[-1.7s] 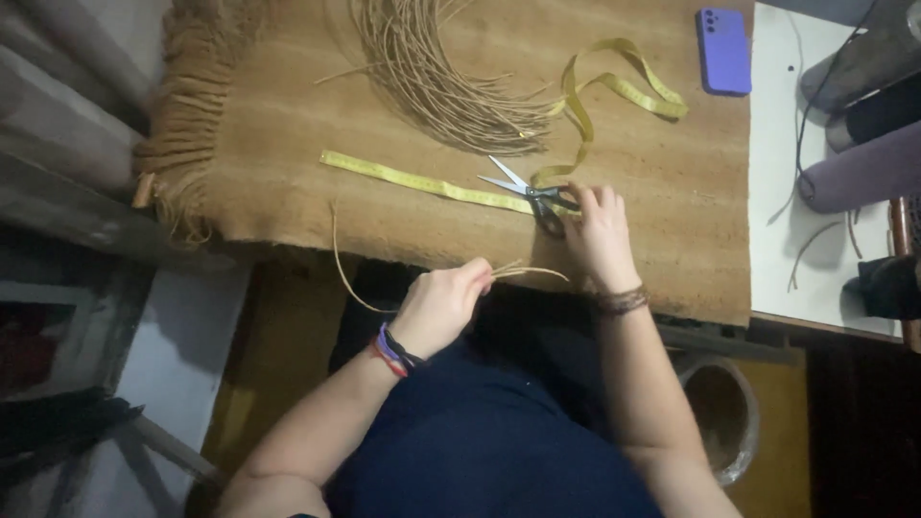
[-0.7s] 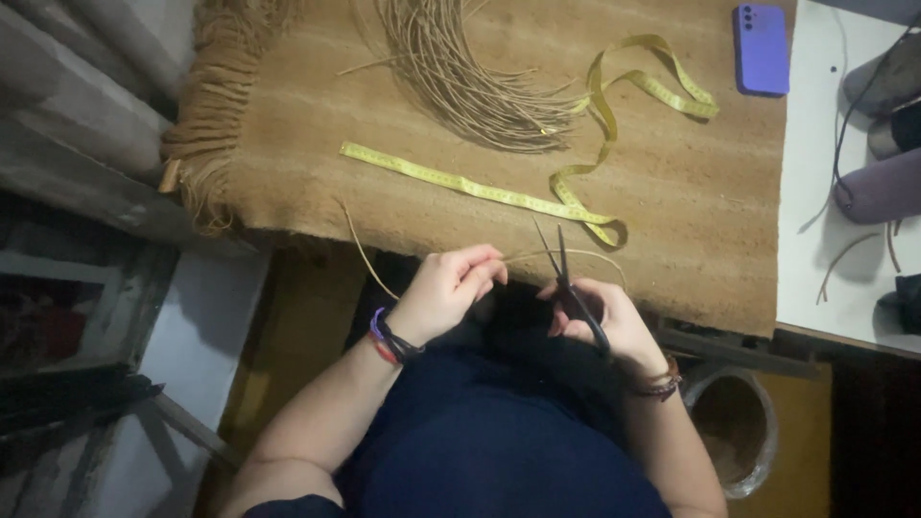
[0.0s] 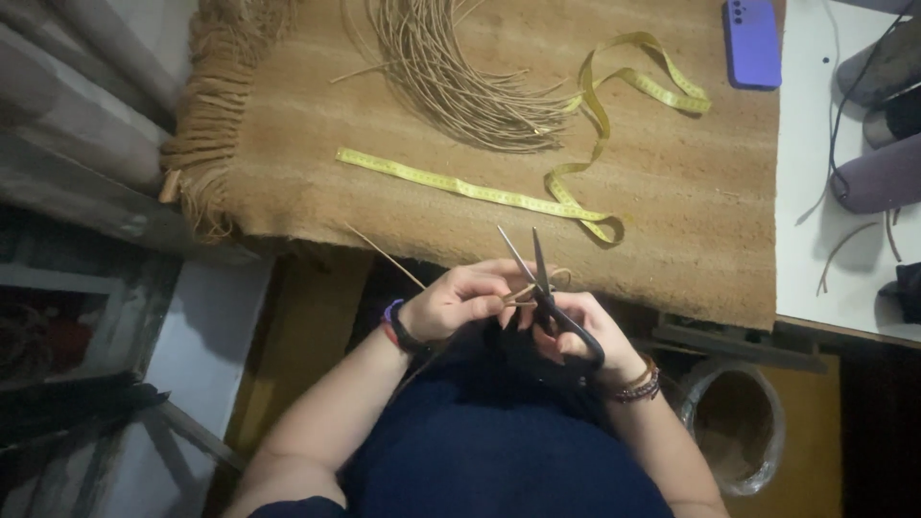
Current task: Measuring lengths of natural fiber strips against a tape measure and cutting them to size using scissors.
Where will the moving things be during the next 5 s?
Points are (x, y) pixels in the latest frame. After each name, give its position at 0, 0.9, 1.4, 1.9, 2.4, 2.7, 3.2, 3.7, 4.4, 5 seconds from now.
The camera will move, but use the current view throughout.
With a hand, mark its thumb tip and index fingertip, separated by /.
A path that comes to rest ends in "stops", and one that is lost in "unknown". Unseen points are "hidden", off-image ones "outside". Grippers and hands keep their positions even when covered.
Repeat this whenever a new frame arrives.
black-handled scissors: (544, 295) (547, 195) (547, 195) (547, 195) (547, 195) (547, 195) (547, 195) (548, 194) (554, 205) (536, 291)
small bunch of cut fiber strips: (432, 292) (413, 288) (493, 278) (504, 297) (417, 210) (399, 277) (418, 326) (387, 321) (407, 311) (413, 302)
long tan fiber cord: (561, 272) (533, 268) (506, 277) (506, 275) (504, 291) (496, 314) (549, 282) (561, 239) (554, 239) (581, 264)
left hand: (504, 302)/(507, 324) (480, 240)/(492, 259) (501, 235)/(522, 239) (490, 206)/(505, 214) (302, 128)/(315, 120) (310, 181)/(252, 142) (547, 292)/(533, 276) (488, 249)/(494, 271) (475, 247)/(482, 274) (480, 264)/(480, 292)
right hand: (549, 354)/(525, 330) (538, 270)/(524, 287) (505, 274)/(501, 272) (502, 252)/(487, 272) (511, 294)/(508, 320) (501, 314)/(510, 335) (525, 301)/(542, 297) (576, 223)/(579, 198) (581, 234)/(582, 215) (532, 346)/(521, 311)

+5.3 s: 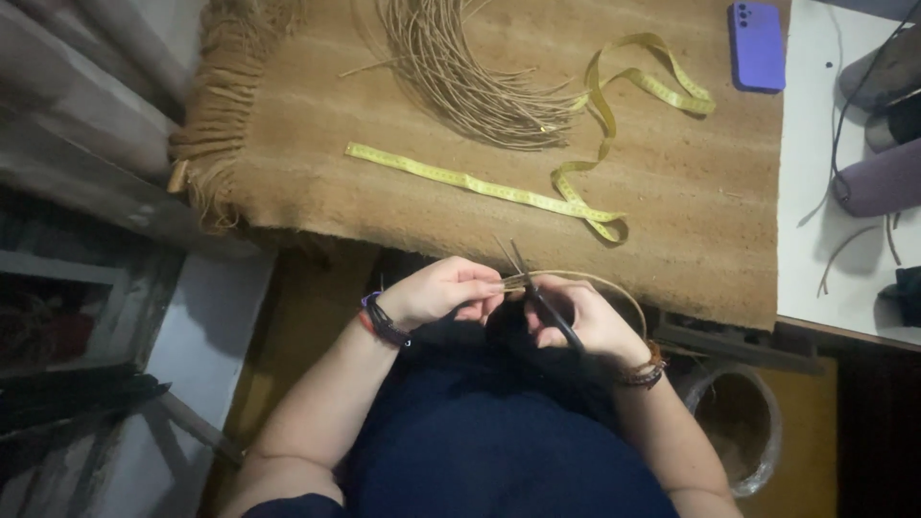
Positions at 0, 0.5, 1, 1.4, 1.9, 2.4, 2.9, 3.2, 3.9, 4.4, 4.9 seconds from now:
black-handled scissors: (532, 291) (531, 303) (544, 188) (539, 189) (539, 189) (539, 189) (539, 189) (539, 189) (539, 189) (545, 191) (573, 281)
small bunch of cut fiber strips: (439, 299) (445, 314) (423, 333) (444, 271) (491, 269) (497, 261) (479, 240) (414, 225) (421, 328) (402, 334) (396, 331)
long tan fiber cord: (590, 276) (581, 282) (578, 280) (563, 274) (504, 278) (515, 267) (498, 260) (509, 288) (546, 282) (549, 223) (530, 252)
left hand: (503, 286)/(494, 315) (502, 303)/(500, 328) (496, 276)/(500, 300) (460, 213)/(477, 227) (497, 227)/(514, 233) (501, 220)/(517, 231) (404, 161)/(425, 163) (286, 146)/(309, 144) (538, 297)/(525, 285) (470, 250)/(477, 266) (457, 233)/(466, 256)
right hand: (532, 349)/(524, 311) (546, 350)/(522, 342) (566, 222)/(562, 187) (557, 253)/(544, 275) (500, 274)/(493, 280) (502, 244)/(487, 234) (500, 263)/(497, 286) (519, 294)/(530, 316) (531, 281)/(551, 287) (571, 216)/(576, 193) (577, 300)/(557, 280)

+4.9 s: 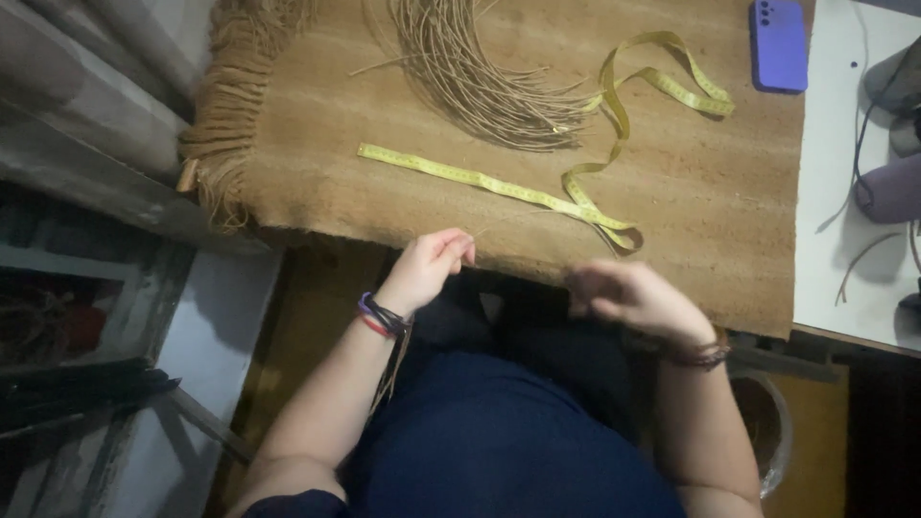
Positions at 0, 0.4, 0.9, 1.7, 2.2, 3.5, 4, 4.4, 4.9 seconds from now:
black-handled scissors: (583, 288) (539, 283) (533, 292) (549, 194) stops
small bunch of cut fiber strips: (403, 334) (408, 344) (422, 351) (442, 335) (490, 283) (457, 325) (456, 314) (454, 315) (510, 297)
long tan fiber cord: (540, 256) (597, 250) (596, 257) (550, 234) (506, 267) (527, 347) (532, 347) (531, 344) (513, 290)
left hand: (465, 236)/(474, 259) (502, 275)/(496, 302) (507, 298)/(504, 321) (484, 263)/(498, 280) (490, 219)/(503, 227) (536, 255)/(544, 280) (548, 261)/(553, 279) (545, 261)/(552, 281) (486, 177)/(506, 190)
right hand: (586, 306)/(566, 284) (536, 335)/(528, 295) (532, 341)/(522, 318) (555, 218)/(551, 227) (503, 268)/(506, 274) (540, 247)/(544, 214) (548, 245)/(545, 219) (545, 250)/(547, 210) (504, 255)/(493, 244)

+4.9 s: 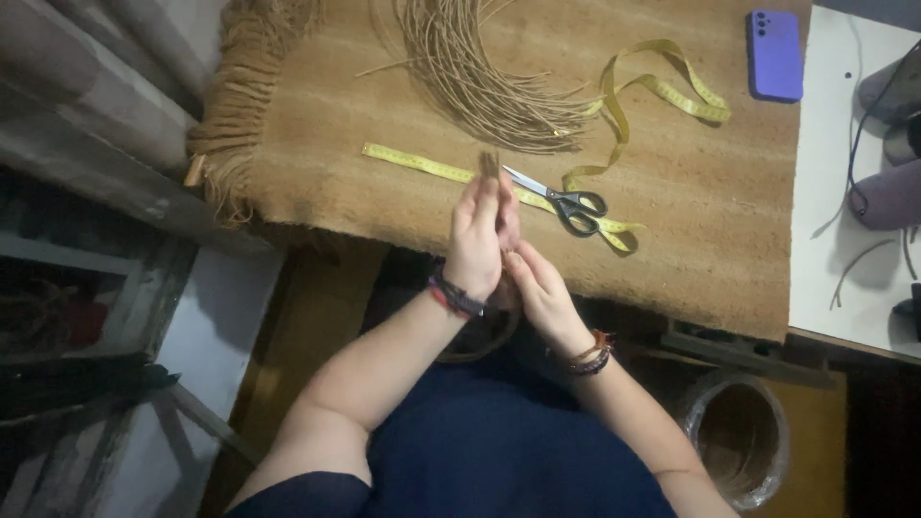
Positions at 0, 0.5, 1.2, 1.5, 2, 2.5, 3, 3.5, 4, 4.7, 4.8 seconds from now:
black-handled scissors: (553, 196) (553, 196) (553, 196) (555, 196) (633, 208) (552, 287) (540, 295) (552, 288) (566, 199) stops
small bunch of cut fiber strips: (512, 295) (449, 233) (433, 319) (413, 308) (398, 299) (404, 304) (401, 305) (431, 306) (433, 303) (499, 305) (500, 305)
long tan fiber cord: (515, 288) (521, 287) (551, 296) (579, 250) (574, 230) (599, 263) (603, 281) (584, 265) (601, 271) (522, 276) (524, 273)
left hand: (490, 176)/(510, 189) (320, 135)/(344, 128) (539, 309)/(530, 301) (507, 273)/(502, 292) (484, 252)/(487, 278) (507, 279)/(505, 305) (505, 287)/(501, 312) (513, 300)/(509, 321) (512, 289)/(514, 311) (515, 231)/(529, 238) (516, 229)/(533, 236)
right hand: (506, 254)/(495, 243) (528, 293)/(535, 308) (539, 291)/(556, 299) (594, 221)/(600, 184) (624, 225)/(644, 186) (546, 340)/(541, 308) (527, 345)/(524, 308) (538, 329)/(537, 316) (585, 229)/(585, 191) (520, 279)/(521, 297) (520, 277)/(521, 291)

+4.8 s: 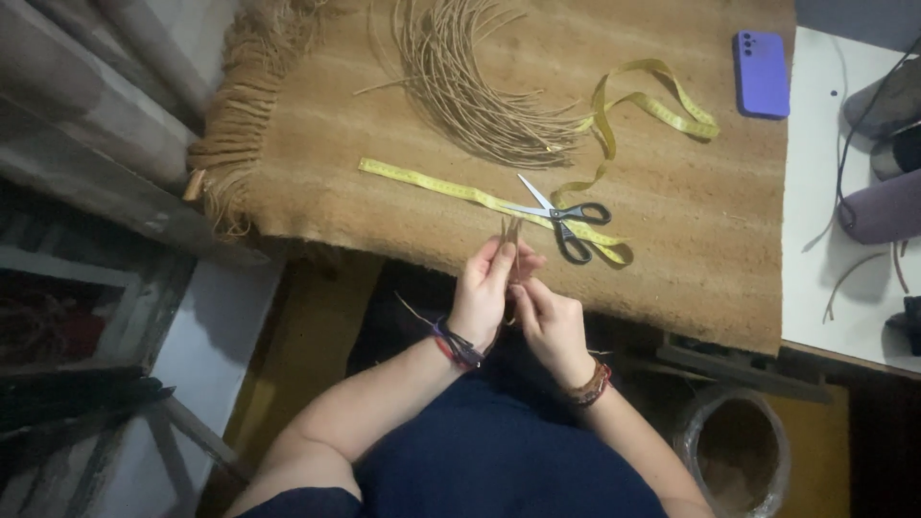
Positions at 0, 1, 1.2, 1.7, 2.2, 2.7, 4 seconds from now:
black-handled scissors: (554, 214) (554, 214) (554, 214) (554, 214) (559, 217) (658, 253) (620, 267)
small bunch of cut fiber strips: (495, 317) (421, 222) (387, 233) (409, 328) (419, 318) (414, 311) (436, 320)
long tan fiber cord: (518, 285) (498, 298) (493, 317) (533, 317) (581, 260) (582, 249) (591, 289)
left hand: (510, 242)/(527, 249) (306, 112)/(333, 105) (267, 142)/(294, 139) (521, 335)/(525, 308) (507, 286)/(516, 282) (497, 272)/(504, 286) (511, 304)/(507, 326)
right hand: (515, 290)/(516, 303) (505, 307)/(510, 327) (499, 324)/(509, 345) (512, 318)/(526, 331) (577, 248)/(582, 214) (642, 295)/(645, 288) (600, 280)/(615, 256)

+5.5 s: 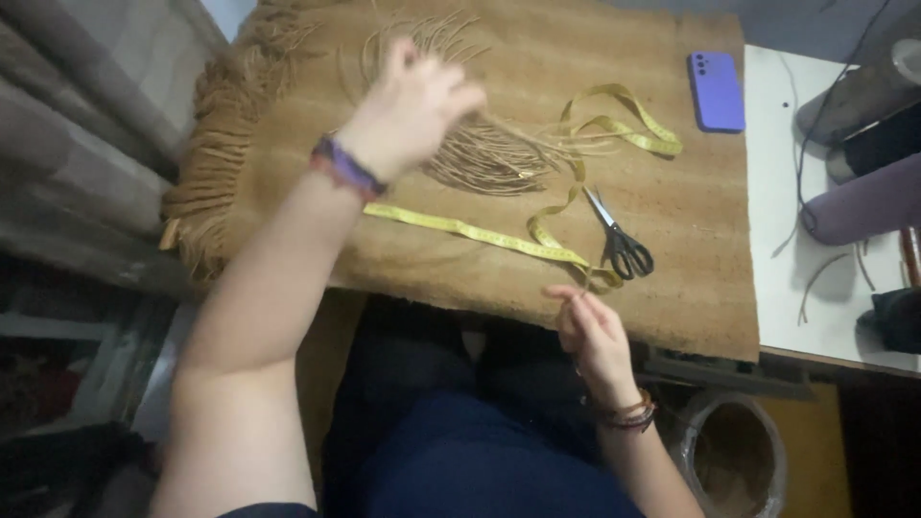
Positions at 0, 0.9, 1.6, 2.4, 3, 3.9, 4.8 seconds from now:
small bunch of cut fiber strips: (482, 118) (442, 119) (440, 133) (436, 131) hidden hidden hidden
long tan fiber cord: (586, 295) (536, 319) (531, 325) (528, 327) (535, 313) (530, 298) (518, 316)
left hand: (448, 104)/(485, 110) (491, 145)/(489, 103) (494, 172)/(503, 164) (505, 157)/(496, 163) (518, 294)/(503, 294) (456, 240)/(433, 216) (508, 290)/(505, 278)
right hand: (573, 299)/(549, 291) (533, 333)/(509, 333) (531, 336)/(506, 340) (529, 340)/(505, 343) (547, 318)/(530, 318) (543, 322)/(517, 317) (523, 327)/(506, 344)

